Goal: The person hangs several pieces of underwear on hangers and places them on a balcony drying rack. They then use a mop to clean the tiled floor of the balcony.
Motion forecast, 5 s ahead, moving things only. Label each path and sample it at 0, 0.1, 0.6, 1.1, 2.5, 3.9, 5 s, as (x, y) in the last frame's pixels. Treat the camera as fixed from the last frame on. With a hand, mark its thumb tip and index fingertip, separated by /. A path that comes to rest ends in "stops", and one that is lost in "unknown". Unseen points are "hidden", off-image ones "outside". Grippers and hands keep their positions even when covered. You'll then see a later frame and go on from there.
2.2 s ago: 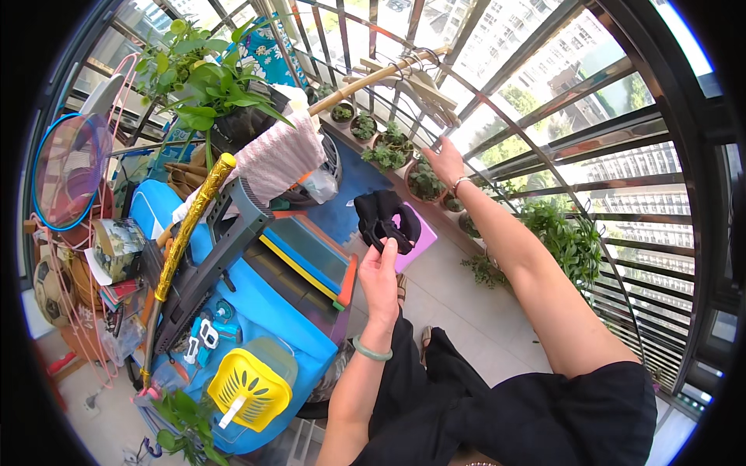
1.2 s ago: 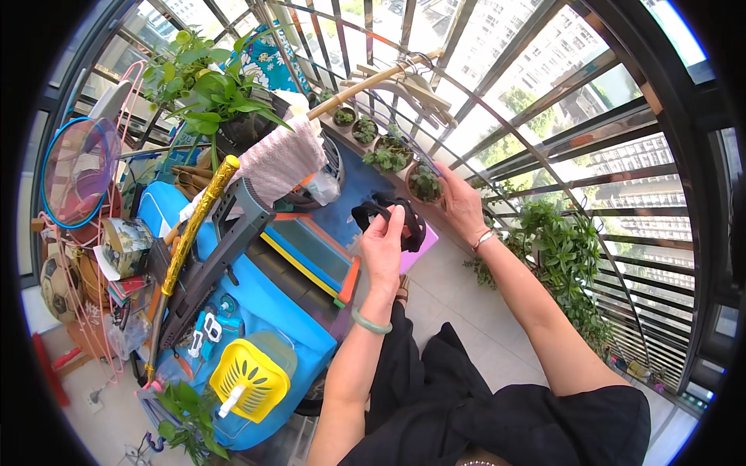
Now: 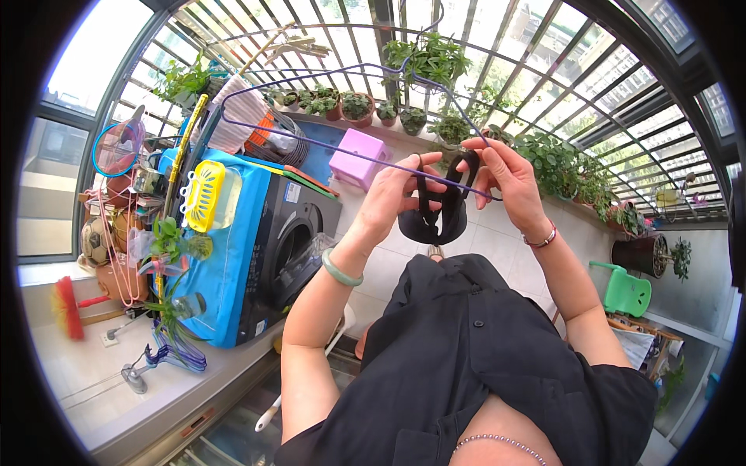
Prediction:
black bra: (436, 213) (437, 214) (400, 270) (439, 285) (661, 393) hidden hidden
purple wire hanger: (373, 111) (393, 123) (442, 194) (513, 243) (719, 323) hidden hidden
left hand: (413, 156)/(436, 157) (392, 169)/(418, 170) (278, 167)/(314, 151) (375, 206)/(387, 189) (723, 278)/(724, 264) unknown
right hand: (489, 149)/(466, 145) (509, 168)/(487, 160) (543, 250)/(529, 239) (576, 300)/(570, 292) unknown

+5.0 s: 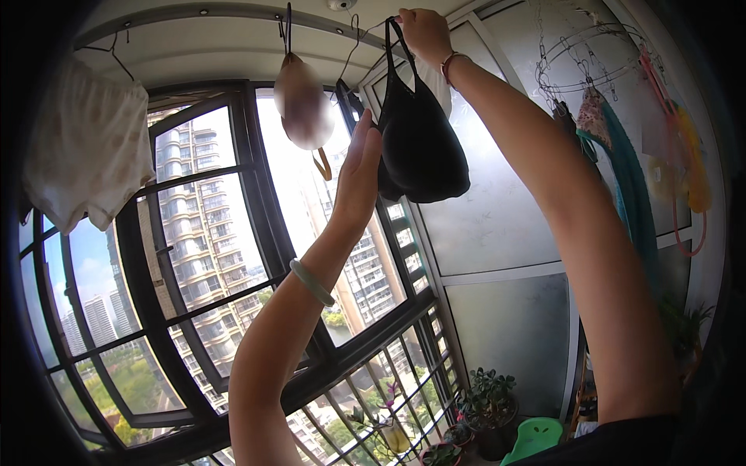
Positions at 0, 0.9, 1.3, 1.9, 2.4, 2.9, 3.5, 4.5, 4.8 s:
black bra: (414, 146) (381, 138) (359, 146) (390, 153) (413, 143) hidden hidden hidden hidden
purple wire hanger: (365, 52) (344, 64) (339, 68) (354, 65) (356, 85) hidden hidden hidden hidden
left hand: (374, 132)/(365, 115) (356, 146)/(348, 131) (357, 143)/(348, 128) (358, 169)/(357, 151) (440, 354)/(466, 315) unknown
right hand: (402, 12)/(397, 24) (374, 34)/(373, 46) (362, 48)/(363, 59) (394, 48)/(399, 68) (584, 270)/(538, 255) unknown

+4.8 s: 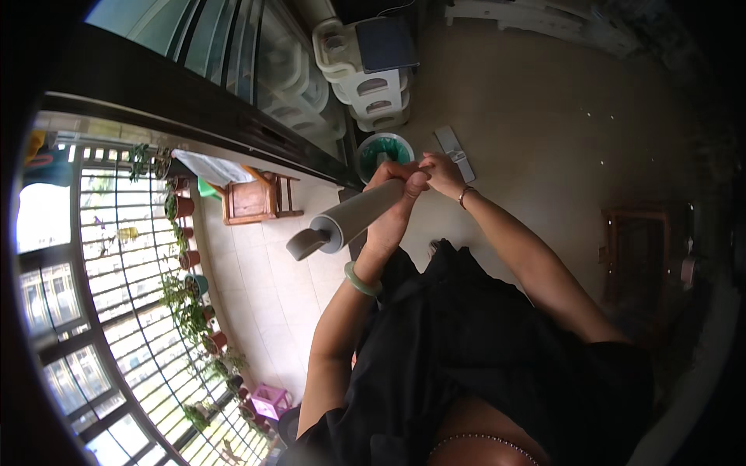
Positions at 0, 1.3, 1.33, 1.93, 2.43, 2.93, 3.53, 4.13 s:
white flat mop with metal pole: (417, 174) (276, 300) (274, 297) (288, 243) (275, 202) (257, 246) (255, 214) (261, 208)
left hand: (425, 174)/(417, 172) (233, 418)/(225, 404) (233, 412)/(225, 396) (254, 310)/(244, 324) (228, 243)/(220, 256) (184, 291)/(182, 305) (190, 247)/(190, 256) (203, 242)/(204, 252)
right hand: (419, 170)/(424, 163) (267, 292)/(281, 285) (265, 288)/(279, 281) (279, 228)/(286, 227) (267, 195)/(273, 193) (255, 237)/(263, 235) (252, 207)/(259, 204) (261, 206)/(266, 202)

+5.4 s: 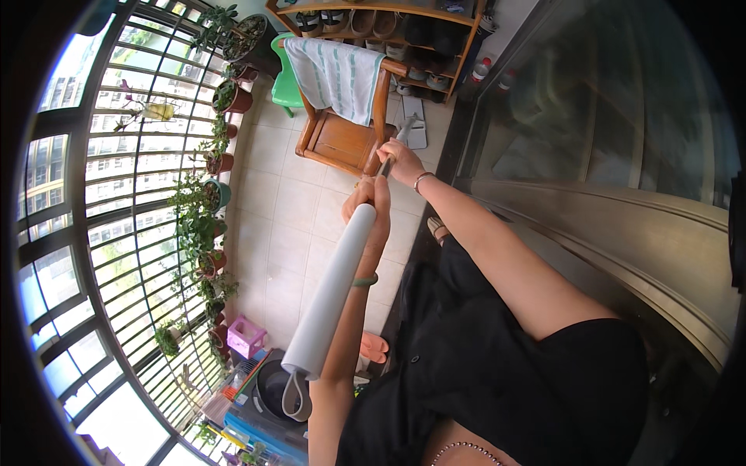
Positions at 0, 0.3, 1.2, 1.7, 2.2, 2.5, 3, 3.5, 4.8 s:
white flat mop with metal pole: (385, 169) (410, 209) (418, 187) (373, 292) (323, 347) (307, 320) (234, 256) (218, 156) (274, 89)
wooden chair with striped towel: (342, 120) (342, 120) (342, 120) (342, 120) (342, 120) (342, 120) (348, 121) (354, 122) (386, 115)
left hand: (380, 179)/(377, 203) (423, 242)/(412, 263) (438, 217)/(418, 231) (367, 331)/(360, 347) (310, 382)/(318, 394) (288, 356)/(300, 365) (204, 278)/(219, 288) (213, 146)/(203, 144) (279, 90)/(273, 73)
right hand: (379, 152)/(387, 159) (397, 193)/(403, 197) (407, 161)/(413, 167) (369, 265)/(377, 267) (322, 320)/(330, 320) (314, 304)/(315, 296) (378, 101)/(388, 112) (388, 91)/(410, 94) (428, 83)/(436, 84)

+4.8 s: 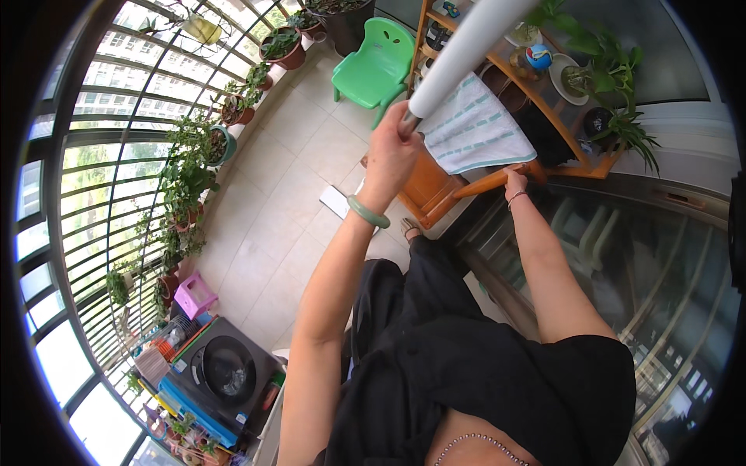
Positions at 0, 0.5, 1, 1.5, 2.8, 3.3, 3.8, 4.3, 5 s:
white flat mop with metal pole: (402, 130) (256, 275) (249, 268) (258, 319) (211, 175) (181, 227) (199, 296) (251, 359) (200, 248)
left hand: (409, 137)/(411, 109) (191, 305)/(196, 308) (212, 343)/(218, 339) (235, 380)/(235, 387) (177, 218)/(172, 230) (146, 276)/(146, 284) (177, 351)/(178, 356) (225, 422)/(232, 426) (176, 310)/(179, 316)
right hand: (503, 165)/(507, 167) (281, 269)/(282, 248) (277, 236)/(277, 232) (279, 297)/(283, 295) (242, 160)/(245, 151) (215, 209)/(216, 207) (230, 279)/(230, 278) (281, 342)/(283, 338) (233, 221)/(233, 220)

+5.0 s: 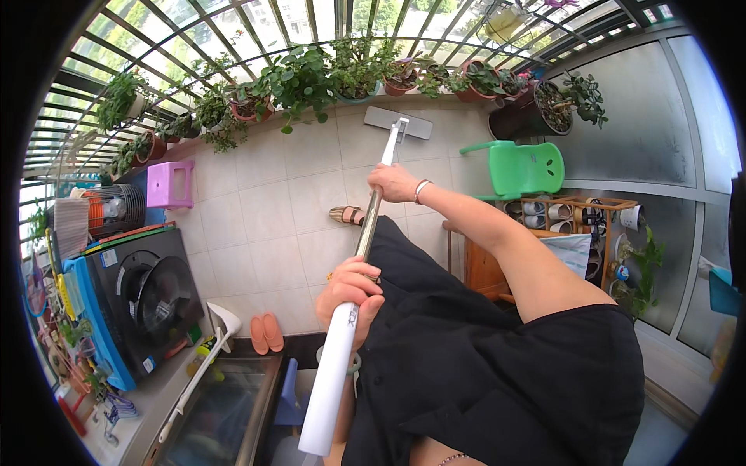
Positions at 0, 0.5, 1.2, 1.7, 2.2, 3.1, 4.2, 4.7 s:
white flat mop with metal pole: (374, 204) (331, 155) (187, 196) (182, 200) (219, 300) (167, 283) (229, 376) (237, 381)
left hand: (387, 295)/(368, 300) (298, 188)/(279, 201) (163, 248)/(151, 264) (175, 229)/(169, 244) (170, 366)/(178, 383) (162, 329)/(160, 341) (230, 440)/(237, 446) (206, 447)/(218, 456)
right hand: (376, 191)/(377, 190) (338, 157)/(350, 156) (208, 196)/(213, 194) (197, 201)/(200, 200) (256, 294)/(258, 294) (184, 266)/(188, 258) (252, 358)/(254, 356) (262, 350)/(266, 344)

